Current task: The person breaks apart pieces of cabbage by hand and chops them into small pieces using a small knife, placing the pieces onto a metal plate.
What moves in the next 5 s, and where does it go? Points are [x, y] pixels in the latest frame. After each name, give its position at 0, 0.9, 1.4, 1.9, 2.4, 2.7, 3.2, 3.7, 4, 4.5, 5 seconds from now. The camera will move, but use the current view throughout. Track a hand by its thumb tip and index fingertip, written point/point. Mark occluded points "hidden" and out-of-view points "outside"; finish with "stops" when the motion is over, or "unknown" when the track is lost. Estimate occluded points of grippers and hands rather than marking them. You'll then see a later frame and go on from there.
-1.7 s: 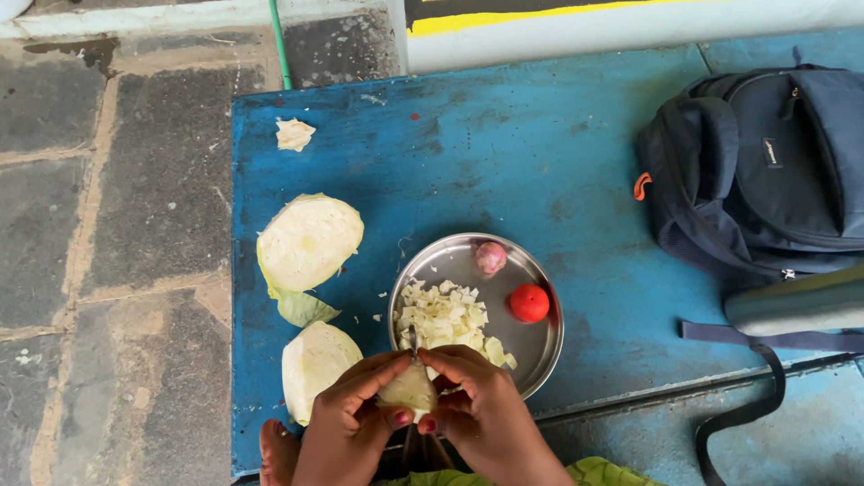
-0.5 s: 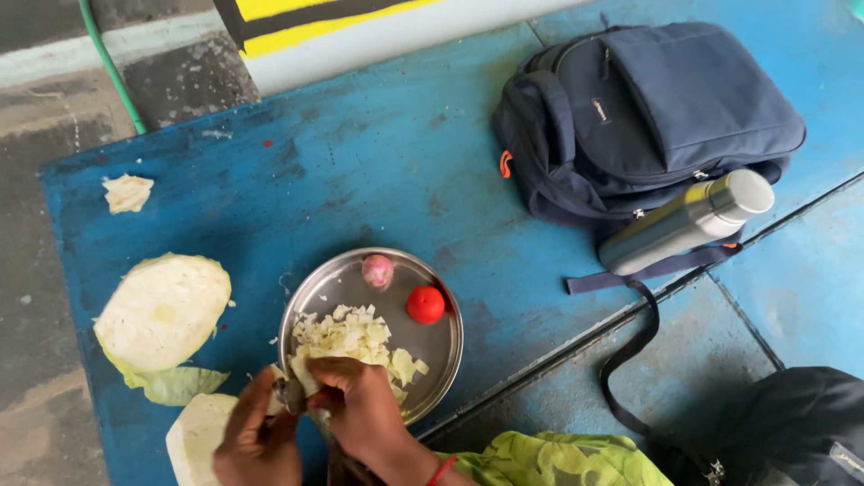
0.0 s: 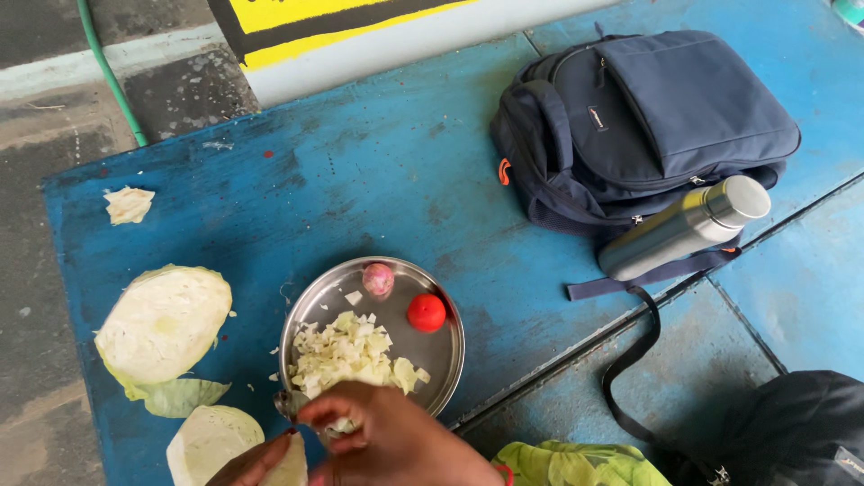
small cabbage chunk: [288, 463] [291, 441] [302, 405] [302, 396] [278, 417] [276, 419] [301, 458] [302, 450] [306, 449] [302, 438] [299, 409]
round steel plate: [371, 348] [371, 348] [371, 348] [371, 348] [371, 348] [371, 348] [374, 349] [336, 356] stops
left hand: [285, 456]/[281, 434] [302, 469]/[295, 420] [311, 423]/[300, 396] [310, 409]/[291, 387] [282, 430]/[271, 401] [279, 433]/[268, 405] [298, 480]/[305, 430] [300, 476]/[300, 425] [302, 478]/[305, 428] [299, 468]/[298, 419] [303, 423]/[289, 399]
right hand: [327, 463]/[306, 413] [322, 450]/[297, 415] [316, 419]/[306, 401] [328, 408]/[311, 381] [351, 358]/[345, 345] [359, 354]/[350, 335] [437, 324]/[447, 307] [337, 452]/[328, 372] outside/[307, 404] [324, 454]/[309, 406] [327, 414]/[305, 385]

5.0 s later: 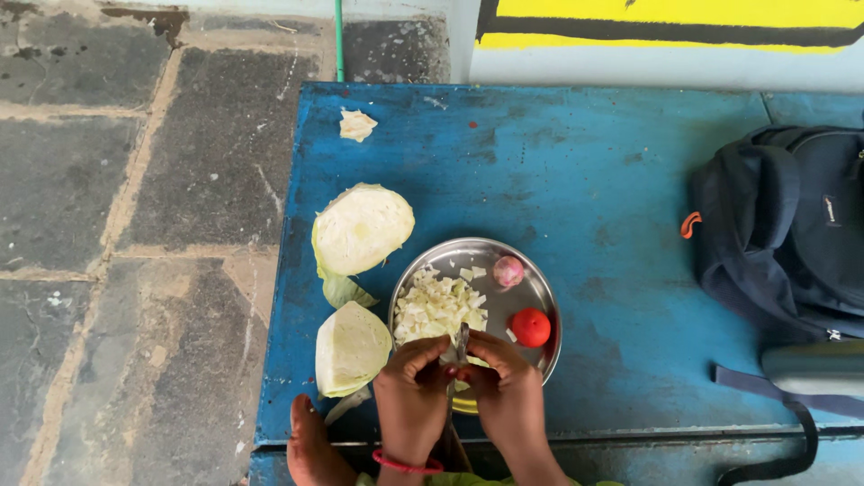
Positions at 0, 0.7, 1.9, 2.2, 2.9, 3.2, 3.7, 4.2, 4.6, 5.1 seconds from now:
small cabbage chunk: [450, 356] [456, 393] [469, 384] [465, 374] [456, 359] hidden hidden hidden hidden hidden
cabbage half with loose outer leaf: [362, 231] [362, 231] [362, 231] [362, 231] [362, 231] [362, 231] [364, 230] [113, 332] hidden hidden
left hand: [448, 370]/[445, 343] [447, 406]/[455, 371] [457, 393]/[459, 378] [450, 383]/[455, 370] [438, 368]/[440, 351] [392, 305]/[385, 304] [358, 228]/[348, 218] [342, 343]/[309, 324] [391, 367]/[371, 341] [367, 377]/[349, 349]
right hand: [470, 372]/[463, 339] [476, 408]/[473, 353] [474, 401]/[480, 375] [469, 391]/[473, 373] [475, 375]/[471, 347] [476, 356]/[493, 353] [482, 344]/[485, 329] [495, 337]/[498, 324] [535, 333]/[533, 325] [530, 363]/[526, 355]

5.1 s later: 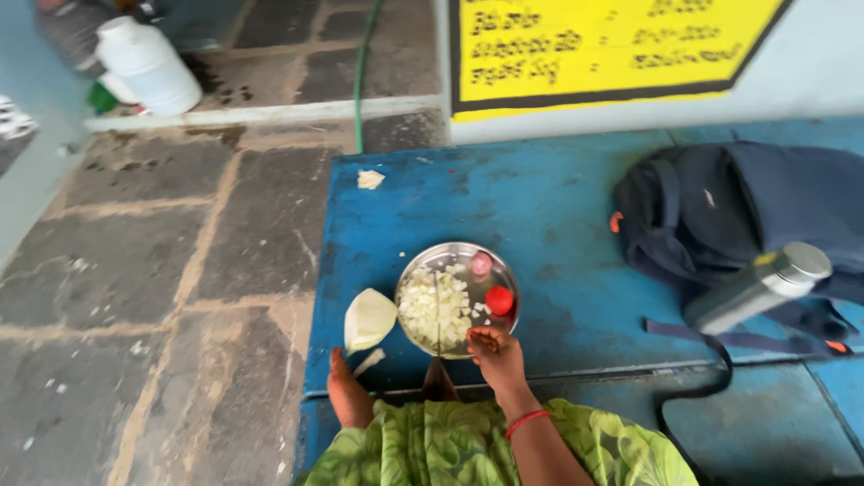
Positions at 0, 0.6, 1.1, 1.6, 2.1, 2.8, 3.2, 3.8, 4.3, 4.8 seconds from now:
thick cabbage wedge: [369, 320] [365, 348] [386, 300] [448, 299] [452, 298] [445, 320] [424, 342] [430, 323] [454, 290] [460, 276]
left hand: [354, 369]/[339, 348] [338, 381]/[318, 346] [365, 377]/[342, 314] [414, 403]/[400, 327] [411, 398]/[406, 331] [410, 401]/[403, 359] [404, 383]/[379, 353] [368, 411]/[345, 377] [388, 393]/[382, 368] [403, 337]/[389, 319]
right hand: [472, 335]/[470, 332] [501, 345]/[497, 339] [480, 308]/[480, 303] [439, 399]/[424, 328] [431, 401]/[418, 331] [443, 372]/[439, 331] [409, 400]/[432, 345] [418, 357]/[431, 329] [437, 334]/[440, 317] [437, 326]/[438, 314]

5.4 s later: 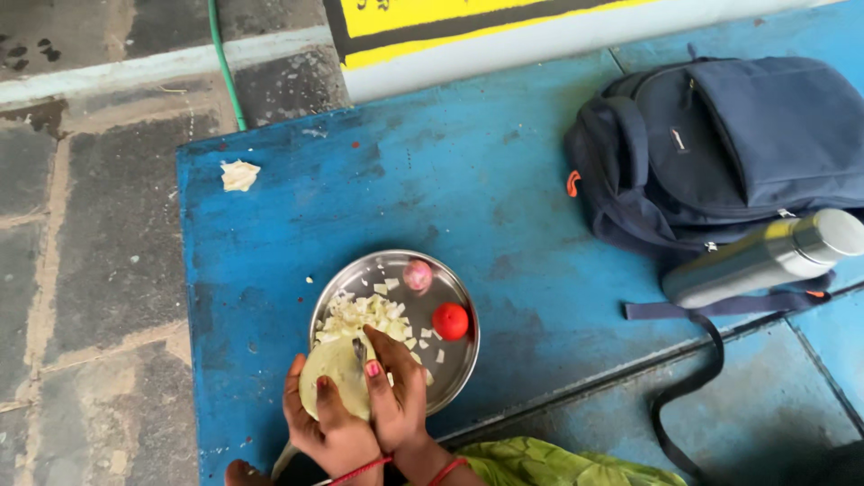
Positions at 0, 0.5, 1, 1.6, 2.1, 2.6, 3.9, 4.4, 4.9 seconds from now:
thick cabbage wedge: [337, 378] [345, 371] [332, 361] [326, 308] [261, 335] [269, 368] [252, 379] stops
flat round cabbage slice: hidden hidden hidden [361, 293] [414, 292] [437, 279] [241, 300] [269, 392] [339, 422]
round steel plate: [394, 333] [394, 333] [394, 333] [394, 333] [394, 333] [394, 333] [394, 333] [403, 349] [398, 335]
left hand: [320, 379]/[302, 356] [308, 371]/[311, 348] [335, 355]/[323, 347] [320, 319]/[310, 309] [225, 339]/[241, 311] [244, 372]/[240, 367] [221, 341]/[235, 323] [237, 419]/[241, 388] [330, 427]/[328, 401]
right hand: [371, 360]/[368, 328] [399, 346]/[373, 325] [381, 333]/[360, 316] [385, 283]/[356, 273] [453, 264]/[401, 253] [467, 267]/[422, 255] [427, 372]/[428, 364] [423, 447]/[425, 436] [377, 464]/[383, 399]

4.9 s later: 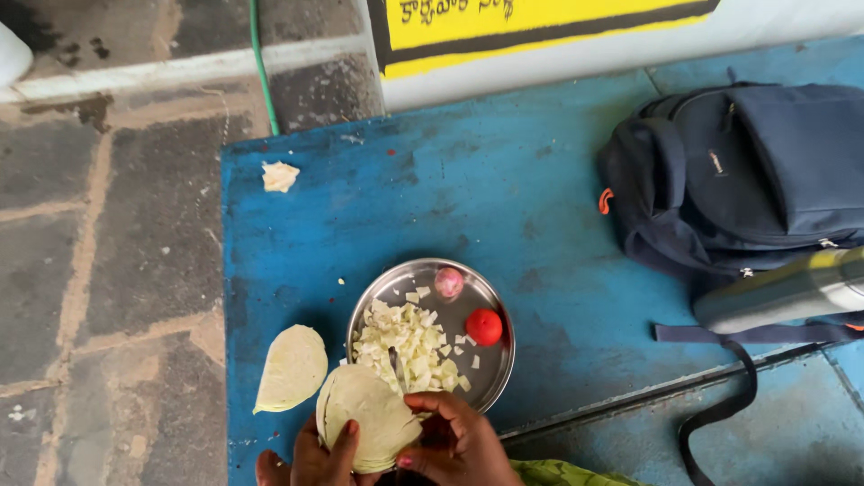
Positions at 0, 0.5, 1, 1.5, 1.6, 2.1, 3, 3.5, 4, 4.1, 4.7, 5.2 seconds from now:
flat round cabbage slice: [366, 416] [368, 397] [367, 391] [361, 386] [358, 384] [353, 369] [349, 407] [369, 397] [369, 405] [370, 405] [371, 406] [367, 393]
left hand: [355, 420]/[353, 395] [335, 408]/[333, 363] [393, 437]/[360, 370] [388, 426]/[369, 392] [386, 429]/[371, 400] [387, 394]/[368, 370] [370, 452]/[354, 409] [390, 448]/[384, 413] [386, 461]/[386, 415] [390, 459]/[384, 421] [389, 470]/[389, 422] [395, 442]/[389, 406]
right hand: [403, 458]/[409, 396] [410, 428]/[401, 384] [408, 424]/[403, 392] [402, 411]/[401, 388] [403, 413]/[401, 389] [407, 391]/[404, 379] [423, 372]/[422, 351] [397, 455]/[397, 383] [405, 461]/[400, 384] [403, 456]/[402, 384] [401, 446]/[401, 383] [408, 423]/[399, 374]

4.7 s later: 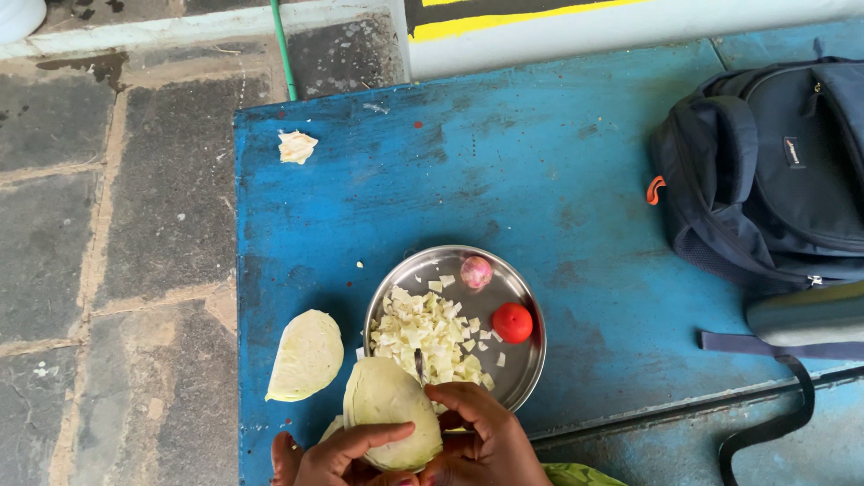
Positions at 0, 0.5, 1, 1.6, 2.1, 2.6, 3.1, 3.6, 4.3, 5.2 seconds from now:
flat round cabbage slice: [391, 410] [387, 394] [375, 356] [375, 409] [392, 413] [394, 375] [386, 367] [379, 361] [394, 391] [381, 390]
left hand: [410, 480]/[411, 426] [416, 449]/[410, 408] [413, 392]/[401, 364] [406, 468]/[396, 421] [414, 483]/[420, 427] [429, 417]/[422, 382] [419, 393]/[409, 364] [415, 385]/[403, 355] [420, 432]/[424, 395] [415, 419]/[383, 375]
right hand: [424, 460]/[425, 388] [432, 430]/[423, 377] [440, 380]/[431, 348] [441, 447]/[432, 375] [428, 470]/[418, 391] [437, 411]/[428, 361] [435, 388]/[432, 364] [437, 378]/[431, 360] [425, 462]/[426, 394] [440, 407]/[433, 398]

